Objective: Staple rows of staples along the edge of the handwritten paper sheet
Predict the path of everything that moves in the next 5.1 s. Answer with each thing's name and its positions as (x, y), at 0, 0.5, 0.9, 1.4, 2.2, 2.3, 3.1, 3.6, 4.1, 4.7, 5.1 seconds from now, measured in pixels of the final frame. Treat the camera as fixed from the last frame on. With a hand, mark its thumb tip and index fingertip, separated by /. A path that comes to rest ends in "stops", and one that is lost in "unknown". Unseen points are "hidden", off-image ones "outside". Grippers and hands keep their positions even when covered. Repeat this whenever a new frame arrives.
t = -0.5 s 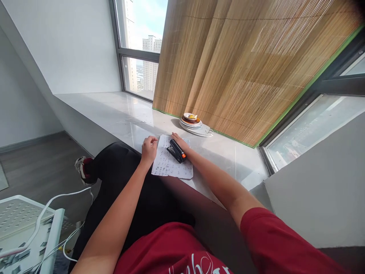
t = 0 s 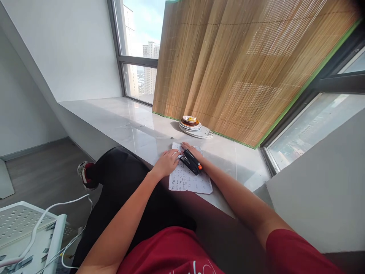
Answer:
right hand: (183, 152)/(180, 148) (197, 161)/(195, 150) (197, 156)/(195, 152) (198, 154)/(196, 154) (198, 154)/(201, 154) (199, 154)/(201, 154) (203, 155)/(201, 155) (202, 154)/(202, 150) (202, 153)/(202, 150) (199, 150)/(200, 152) (208, 143)/(206, 149)

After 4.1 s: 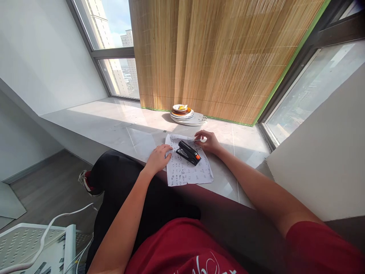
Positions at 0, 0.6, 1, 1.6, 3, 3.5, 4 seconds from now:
left hand: (170, 153)/(174, 150) (170, 153)/(174, 150) (170, 153)/(174, 150) (170, 153)/(173, 150) (174, 155)/(174, 149) (178, 162)/(174, 147) (178, 162)/(173, 146)
right hand: (196, 142)/(195, 138) (193, 139)/(194, 141) (201, 130)/(200, 136) (195, 138)/(194, 139) (190, 139)/(189, 140) (186, 151)/(182, 145) (195, 143)/(197, 149)

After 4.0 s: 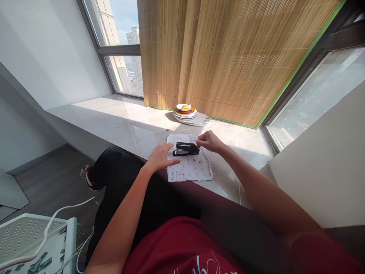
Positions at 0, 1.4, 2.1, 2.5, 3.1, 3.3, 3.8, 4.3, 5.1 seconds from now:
black stapler with orange button: (186, 148) (183, 143) (185, 139) (181, 144) stops
small staple strip: (168, 129) (168, 129) (168, 129) (168, 129) (168, 129) (168, 129) hidden hidden (163, 136)
left hand: (179, 161)/(175, 146) (172, 147)/(166, 134) (156, 143)/(159, 136) (172, 144)/(168, 138) (154, 138)/(155, 137) (158, 131)/(161, 128) (166, 133)/(170, 132) (156, 138)/(157, 139) (166, 136)/(164, 135)
right hand: (198, 143)/(199, 149) (186, 144)/(184, 141) (185, 142)/(186, 138) (176, 149)/(175, 140) (202, 134)/(203, 137) (204, 138)/(205, 140) (197, 133)/(192, 138) (185, 147)/(184, 139) (185, 146)/(184, 144)

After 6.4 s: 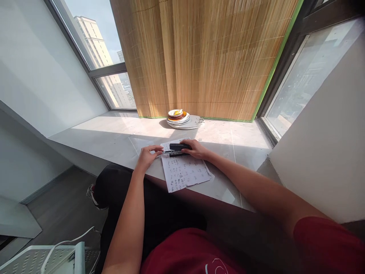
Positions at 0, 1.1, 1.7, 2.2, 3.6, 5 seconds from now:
black stapler with orange button: (180, 149) (197, 139) (206, 150) (207, 151) (198, 152) (210, 154)
handwritten paper sheet: (185, 167) (184, 164) (181, 164) (181, 165) (183, 166) (203, 168)
left hand: (163, 152)/(163, 148) (182, 160)/(185, 155) (186, 166)/(196, 161) (186, 168)/(198, 160) (189, 170)/(200, 162) (153, 152)/(154, 147)
right hand: (181, 150)/(179, 146) (196, 140)/(196, 137) (206, 154)/(199, 149) (206, 152)/(199, 150) (201, 153)/(195, 154) (207, 137)/(207, 141)

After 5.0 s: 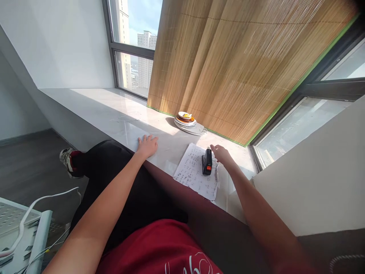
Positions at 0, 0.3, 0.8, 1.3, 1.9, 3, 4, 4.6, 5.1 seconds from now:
black stapler with orange button: (207, 161) (199, 155) (191, 149) (169, 145) (178, 146) (176, 145) (182, 132) (180, 132) (177, 127)
handwritten paper sheet: (197, 171) (196, 168) (188, 160) (170, 147) stops
left hand: (156, 142)/(157, 138) (156, 143)/(157, 138) (155, 142)/(156, 138) (142, 136)/(145, 134) (169, 151)/(170, 144) (169, 149)/(166, 139) (160, 134)/(164, 136) (165, 137)/(167, 144) (170, 148)/(173, 142)
right hand: (210, 145)/(208, 149) (195, 147)/(192, 145) (188, 144)/(189, 137) (173, 137)/(176, 131) (180, 150)/(179, 144) (189, 143)/(187, 143) (184, 146)/(183, 140) (177, 147)/(177, 140) (169, 149)/(167, 148)

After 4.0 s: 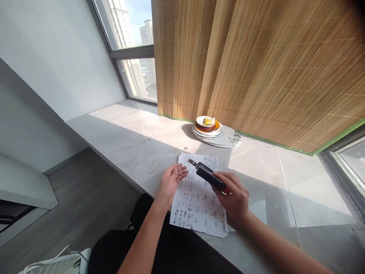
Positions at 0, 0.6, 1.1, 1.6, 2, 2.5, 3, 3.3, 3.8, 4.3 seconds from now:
black stapler with orange button: (210, 177) (208, 187) (203, 189) (202, 194) (203, 223) outside outside hidden hidden hidden
left hand: (177, 165)/(183, 165) (185, 172)/(189, 173) (194, 183)/(197, 170) (192, 190)/(195, 180) (193, 191)/(194, 182) (195, 190)/(188, 178) (187, 172)/(185, 176) (182, 167)/(183, 164) (195, 178)/(195, 171) (183, 150)/(188, 143)
right hand: (214, 183)/(211, 176) (203, 181)/(202, 170) (193, 190)/(190, 184) (190, 186)/(191, 184) (194, 194)/(187, 192) (203, 186)/(198, 185) (241, 166)/(234, 166) (237, 165)/(230, 163) (238, 167)/(229, 162) (251, 165)/(243, 163)

